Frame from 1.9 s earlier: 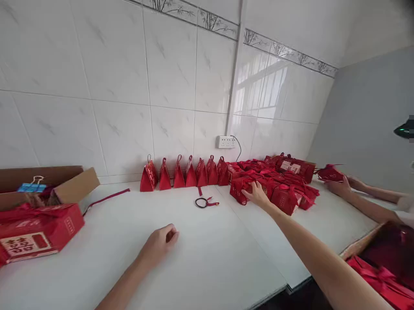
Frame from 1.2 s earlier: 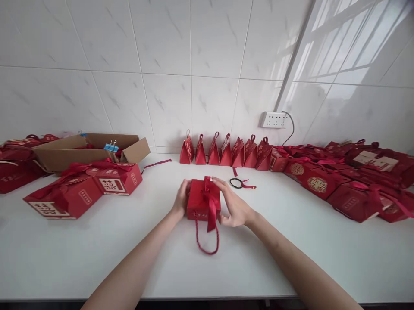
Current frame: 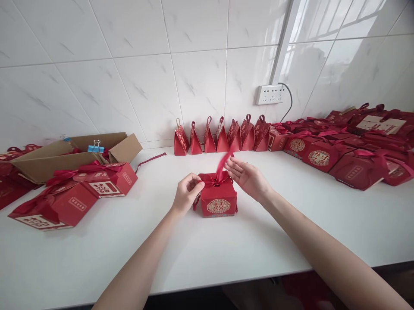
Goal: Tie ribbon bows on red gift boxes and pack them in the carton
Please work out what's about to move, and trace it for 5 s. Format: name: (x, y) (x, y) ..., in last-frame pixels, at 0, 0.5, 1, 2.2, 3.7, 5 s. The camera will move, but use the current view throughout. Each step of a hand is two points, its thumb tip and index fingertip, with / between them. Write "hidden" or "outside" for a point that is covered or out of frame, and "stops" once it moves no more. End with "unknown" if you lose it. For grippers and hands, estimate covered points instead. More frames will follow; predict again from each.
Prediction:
left hand: (204, 182)/(199, 186) (203, 181)/(195, 189) (214, 188)/(213, 179) (208, 194)/(219, 187) (204, 180)/(195, 190) (205, 176)/(202, 183)
right hand: (236, 162)/(233, 163) (229, 179)/(229, 180) (226, 172)/(227, 179) (228, 174)/(235, 189) (223, 182)/(234, 190) (226, 173)/(232, 180)

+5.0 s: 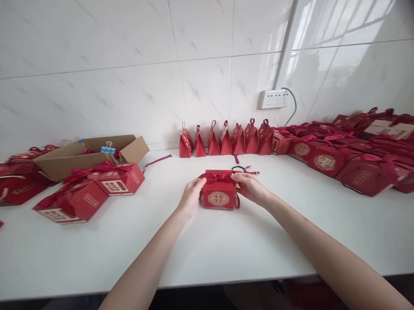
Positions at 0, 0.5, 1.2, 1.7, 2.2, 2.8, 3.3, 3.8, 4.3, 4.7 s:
red gift box with round gold emblem: (219, 191) (214, 194) (214, 191) (212, 206) (214, 205) (215, 186) (223, 176) (222, 176) (222, 176) (220, 180)
left hand: (210, 177)/(207, 184) (217, 187)/(209, 181) (201, 179)/(200, 182) (193, 170)/(198, 173) (210, 184)/(210, 174) (212, 189)/(206, 165) (211, 187)/(207, 179) (216, 187)/(206, 182) (194, 187)/(195, 177) (208, 178)/(201, 174)

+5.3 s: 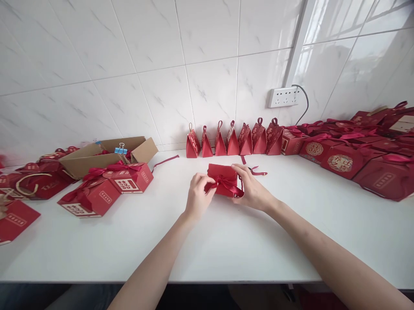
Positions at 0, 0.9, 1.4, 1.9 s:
red gift box with round gold emblem: (223, 181) (223, 181) (223, 181) (228, 172)
left hand: (214, 184)/(215, 185) (220, 190)/(227, 193) (208, 178)/(205, 184) (196, 177)/(195, 183)
right hand: (234, 195)/(230, 166) (229, 197)/(239, 169) (228, 198)/(235, 166) (246, 163)/(233, 170)

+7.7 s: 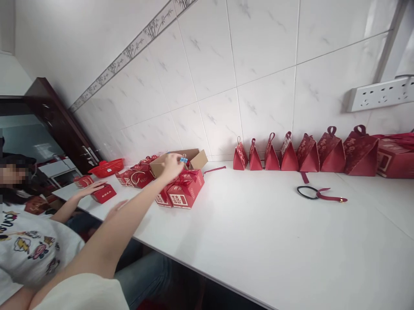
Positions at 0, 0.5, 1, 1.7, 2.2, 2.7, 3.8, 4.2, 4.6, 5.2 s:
red gift box with gold characters: hidden outside outside outside (325, 185) (273, 189) (278, 195) stops
left hand: (181, 161)/(182, 157) (301, 230)/(310, 230) (278, 207)/(283, 208) (282, 207)/(283, 208) (285, 203)/(277, 186) (266, 191)/(258, 180) (263, 191)/(265, 196) (263, 193)/(263, 198) (263, 187)/(263, 190) (265, 193)/(262, 194)

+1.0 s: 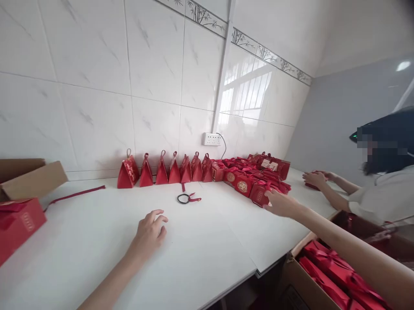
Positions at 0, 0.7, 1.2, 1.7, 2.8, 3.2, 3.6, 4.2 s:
red gift box with gold characters: (261, 195) (262, 196) (187, 196) (155, 209) (158, 213) stops
left hand: (161, 226)/(165, 225) (163, 224)/(165, 225) (163, 220)/(160, 205) (149, 213)/(144, 202) (145, 214)/(146, 219) (144, 217)/(144, 222) (145, 210)/(146, 213) (146, 216)/(143, 218)
right hand: (267, 207)/(267, 200) (262, 195)/(271, 190) (188, 209)/(198, 187) (173, 205)/(176, 208) (169, 206)/(176, 212) (166, 209)/(175, 212) stops

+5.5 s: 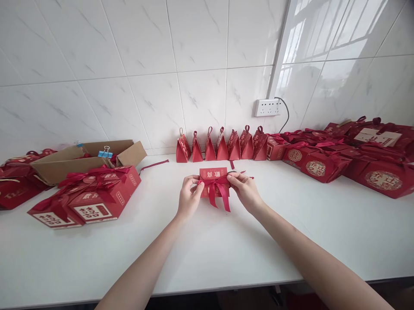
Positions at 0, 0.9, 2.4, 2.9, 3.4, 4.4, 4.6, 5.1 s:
red gift box with gold characters: (214, 183) (214, 183) hidden hidden (211, 191) (210, 187) (211, 185) (232, 177)

